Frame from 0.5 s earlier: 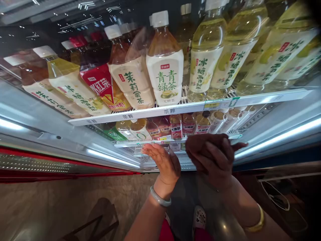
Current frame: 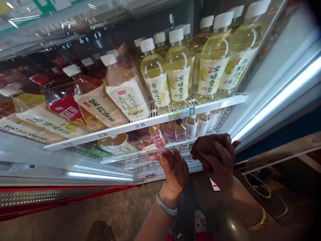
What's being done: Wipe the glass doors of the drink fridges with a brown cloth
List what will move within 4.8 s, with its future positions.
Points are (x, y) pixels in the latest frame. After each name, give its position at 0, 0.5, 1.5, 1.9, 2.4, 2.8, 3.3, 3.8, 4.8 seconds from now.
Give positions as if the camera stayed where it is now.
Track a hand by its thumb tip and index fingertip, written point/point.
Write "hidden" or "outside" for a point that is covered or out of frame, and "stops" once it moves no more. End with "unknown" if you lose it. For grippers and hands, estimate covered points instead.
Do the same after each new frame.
brown cloth: (208, 147) (242, 145) (233, 130) (226, 119) (36, 123) outside hidden hidden hidden
left hand: (179, 159)/(175, 150) (212, 153)/(221, 140) (226, 155)/(237, 139) (188, 149)/(191, 129) (93, 155)/(60, 132) (6, 184)/outside outside outside unknown
right hand: (199, 156)/(194, 154) (230, 151)/(232, 143) unknown

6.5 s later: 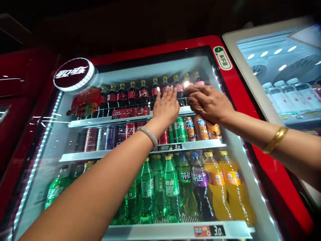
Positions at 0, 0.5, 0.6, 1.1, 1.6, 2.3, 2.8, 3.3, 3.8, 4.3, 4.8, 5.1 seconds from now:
brown cloth: (198, 100) (185, 99) (183, 98) (183, 103) (187, 103) (159, 102) (146, 104) (139, 102) (127, 106) (116, 111) (103, 124) (77, 127)
left hand: (177, 102)/(177, 88) (166, 106)/(167, 92) (165, 106)/(167, 92) (162, 106)/(164, 92) (161, 106)/(164, 92) (139, 109)/(144, 96) (130, 112)/(133, 97) (120, 113)/(126, 99) (110, 118)/(116, 104) (98, 123)/(103, 109) (81, 126)/(85, 113) (79, 132)/(78, 118)

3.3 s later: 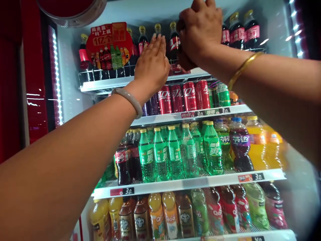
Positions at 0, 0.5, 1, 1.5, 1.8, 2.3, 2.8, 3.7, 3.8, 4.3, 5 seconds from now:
brown cloth: (188, 46) (171, 50) (158, 58) (140, 77) (101, 82) (87, 96) (81, 103) (90, 99) (88, 110) (106, 108) (152, 85)
left hand: (167, 59)/(169, 39) (148, 69)/(154, 48) (129, 76)/(133, 57) (108, 81)/(108, 61) (105, 89)/(97, 70) (78, 98)/(74, 81) (71, 112)/(73, 96) (72, 117)/(69, 98) (71, 119)/(69, 101) (94, 117)/(91, 99) (107, 105)/(104, 84)
right hand: (179, 28)/(179, 21) (159, 36)/(159, 34) (141, 43)/(142, 42) (121, 62)/(123, 59) (84, 67)/(89, 68) (68, 78)/(68, 74) (59, 95)/(57, 88) (71, 93)/(71, 89) (67, 113)/(66, 110) (87, 106)/(88, 103) (133, 79)/(135, 72)

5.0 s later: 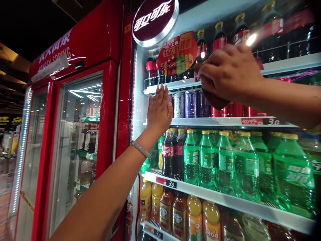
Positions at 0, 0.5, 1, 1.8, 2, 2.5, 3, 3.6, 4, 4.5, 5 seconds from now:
brown cloth: (216, 86) (216, 94) (231, 111) (240, 106) (271, 115) (306, 117) outside outside outside outside outside
left hand: (169, 104)/(169, 86) (170, 106)/(174, 87) (175, 108)/(183, 88) (223, 111)/(225, 88) (221, 113)/(225, 88) (236, 112)/(245, 85) (275, 110)/(290, 77) outside outside outside outside
right hand: (198, 80)/(197, 74) (197, 87)/(197, 82) (212, 105)/(208, 101) (230, 96)/(223, 93) (251, 104)/(240, 98) (279, 103)/(261, 92) outside/(307, 84) outside outside outside outside

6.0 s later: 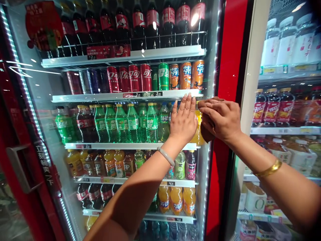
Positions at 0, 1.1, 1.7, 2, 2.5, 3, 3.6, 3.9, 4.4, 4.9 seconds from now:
brown cloth: (209, 119) (207, 149) (187, 153) (164, 129) (152, 127) (133, 126) (116, 137) (119, 137) (111, 136) (97, 146)
left hand: (195, 117)/(194, 98) (193, 141)/(194, 124) (161, 135)/(160, 119) (153, 136)/(151, 121) (141, 133)/(135, 118) (126, 135)/(120, 121) (111, 138)/(102, 124) (105, 140)/(94, 126) (90, 141)/(79, 128) (76, 144)/(64, 132)
right hand: (203, 113)/(201, 106) (202, 148)/(201, 139) (182, 146)/(183, 139) (162, 130)/(161, 123) (150, 127)/(151, 120) (131, 129)/(129, 122) (116, 140)/(111, 134) (120, 138)/(115, 131) (110, 135)/(109, 129) (98, 144)/(96, 138)

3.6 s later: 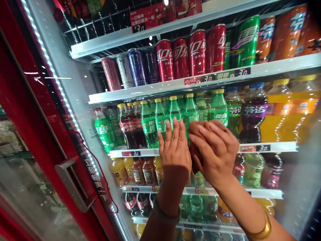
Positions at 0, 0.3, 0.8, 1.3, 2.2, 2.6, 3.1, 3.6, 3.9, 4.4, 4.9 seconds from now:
brown cloth: (203, 141) (212, 140) (196, 139) (173, 155) (128, 164) (120, 159) (127, 154) (133, 149) (109, 164) (111, 164) (113, 166)
left hand: (184, 141)/(183, 122) (175, 144)/(172, 126) (152, 147)/(145, 131) (133, 152)/(124, 138) (116, 159)/(112, 143) (121, 160)/(114, 146) (118, 161)/(113, 147) (117, 161)/(113, 146) (108, 164)/(103, 150) (112, 163)/(108, 147) unknown
right hand: (198, 144)/(197, 136) (203, 140)/(205, 131) (187, 138)/(191, 129) (167, 151)/(168, 143) (125, 167)/(119, 163) (118, 166)/(109, 161) unknown

